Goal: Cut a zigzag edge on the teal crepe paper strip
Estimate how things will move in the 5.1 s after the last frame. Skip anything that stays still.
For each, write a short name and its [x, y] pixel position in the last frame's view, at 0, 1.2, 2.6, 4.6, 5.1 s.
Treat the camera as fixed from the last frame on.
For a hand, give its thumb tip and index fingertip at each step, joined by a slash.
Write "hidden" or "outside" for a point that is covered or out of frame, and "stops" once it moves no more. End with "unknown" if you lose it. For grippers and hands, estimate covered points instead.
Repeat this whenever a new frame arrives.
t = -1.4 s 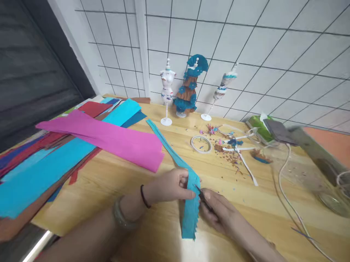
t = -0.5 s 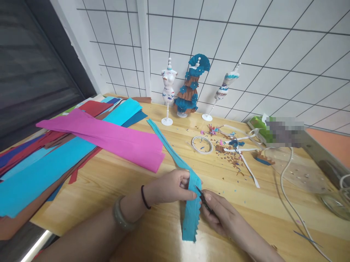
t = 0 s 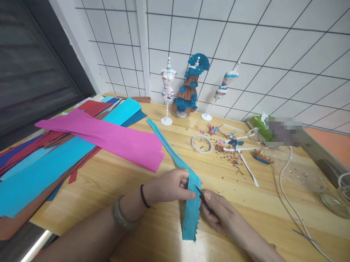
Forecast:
small black and yellow snips: [205, 201] [207, 199] [212, 192] hidden hidden
left hand: [200, 199]/[197, 193] [198, 189]/[198, 178] [200, 184]/[198, 181] unknown
right hand: [203, 192]/[209, 214] [205, 191]/[200, 208] [210, 183]/[207, 199] unknown

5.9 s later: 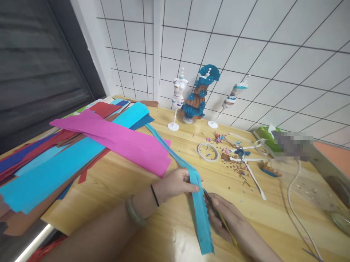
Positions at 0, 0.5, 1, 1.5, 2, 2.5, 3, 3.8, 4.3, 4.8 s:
small black and yellow snips: [217, 212] [211, 206] [212, 207] [211, 206] [211, 206] stops
right hand: [210, 196]/[208, 212] [209, 198]/[211, 214] [209, 199]/[215, 217] [210, 201]/[214, 217] [209, 199]/[216, 218] [210, 199]/[213, 216] [210, 197]/[213, 214] [211, 199]/[214, 216] [211, 199]/[212, 216] [211, 196]/[211, 213]

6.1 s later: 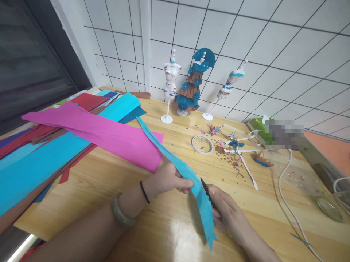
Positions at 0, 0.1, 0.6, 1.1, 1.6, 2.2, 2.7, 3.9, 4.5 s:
teal crepe paper strip: [186, 172] [187, 172] [188, 176] [187, 177] [187, 181] [187, 183] [187, 184] [188, 183] [189, 183]
small black and yellow snips: [208, 193] [211, 194] [212, 198] [208, 206] [207, 206] [204, 209] stops
left hand: [196, 185]/[194, 182] [197, 185]/[195, 182] [197, 187]/[197, 176] [195, 194]/[199, 175] [196, 202]/[200, 176] [196, 205]/[200, 180] [193, 207]/[201, 183] stops
right hand: [207, 187]/[203, 200] [211, 185]/[202, 194] [199, 201]/[202, 209] [206, 194]/[200, 213] [206, 196]/[202, 216] [201, 201]/[206, 221] [200, 201]/[205, 221] [200, 200]/[198, 220] [202, 200]/[200, 221]

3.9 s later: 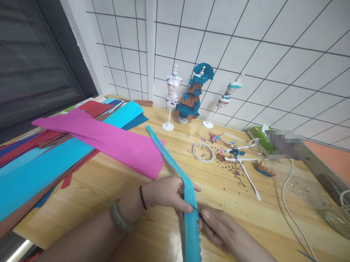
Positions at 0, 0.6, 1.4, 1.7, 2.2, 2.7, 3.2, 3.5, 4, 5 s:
teal crepe paper strip: [189, 191] [190, 191] [187, 188] [188, 188] [190, 186] [190, 184] [191, 186] [191, 185] [195, 193] [192, 194]
small black and yellow snips: [203, 218] [204, 217] [208, 213] [210, 212] [211, 208] [210, 204] [211, 203] [212, 202] [214, 205] [207, 215]
left hand: [198, 217]/[201, 192] [196, 216]/[200, 192] [199, 210]/[198, 187] [202, 206]/[198, 187] [206, 200]/[202, 193] [206, 192]/[202, 200] [204, 195]/[200, 199] [204, 193]/[200, 198] [199, 183]/[196, 190] [203, 204]/[199, 190]
right hand: [201, 209]/[199, 231] [203, 209]/[201, 232] [206, 208]/[199, 219] [207, 201]/[201, 220] [210, 196]/[207, 216] [211, 195]/[208, 213] [211, 193]/[211, 214] [214, 192]/[208, 207] [200, 206]/[204, 216] [206, 203]/[205, 225]

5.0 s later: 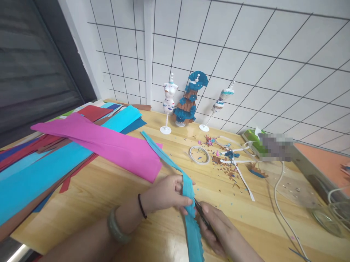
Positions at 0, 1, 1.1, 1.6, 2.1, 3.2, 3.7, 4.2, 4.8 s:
teal crepe paper strip: [189, 196] [190, 196] [190, 196] [190, 198] [190, 198] [194, 187] [191, 187] stops
small black and yellow snips: [203, 215] [203, 215] [203, 216] [202, 218] [202, 217] [208, 211] [206, 208] [205, 205] [207, 207]
left hand: [198, 205]/[195, 192] [198, 206]/[195, 192] [197, 208]/[195, 194] [194, 212]/[194, 200] [195, 210]/[192, 199] [199, 193]/[195, 184] [201, 193]/[195, 184] stops
right hand: [201, 204]/[201, 226] [202, 206]/[198, 224] [201, 207]/[199, 227] [200, 208]/[194, 229] [200, 208]/[199, 230] [206, 195]/[205, 221] [206, 196]/[204, 219] [205, 195]/[204, 219] [206, 193]/[203, 216]

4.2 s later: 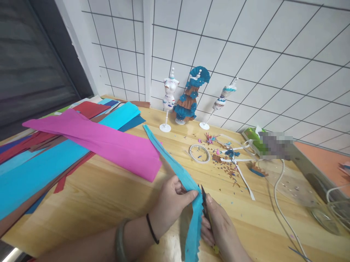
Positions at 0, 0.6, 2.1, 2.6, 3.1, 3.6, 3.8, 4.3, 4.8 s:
teal crepe paper strip: [191, 186] [191, 186] [191, 186] [192, 200] [191, 207] [190, 211] [190, 212] stops
small black and yellow snips: [206, 205] [208, 208] [205, 204] [207, 215] [204, 217] [202, 217] [202, 218] stops
left hand: [202, 193]/[195, 185] [204, 193]/[197, 185] [201, 192]/[196, 187] [201, 195]/[198, 191] [197, 205]/[195, 202] [201, 210]/[197, 206] [200, 210]/[196, 207] [196, 214]/[195, 209] [197, 216]/[199, 210]
right hand: [206, 195]/[204, 220] [207, 193]/[204, 216] [204, 194]/[205, 213] [205, 200]/[200, 220] [202, 202]/[197, 221] [201, 205]/[198, 226] [201, 205]/[198, 226] [200, 208]/[200, 231] [200, 209]/[202, 232]

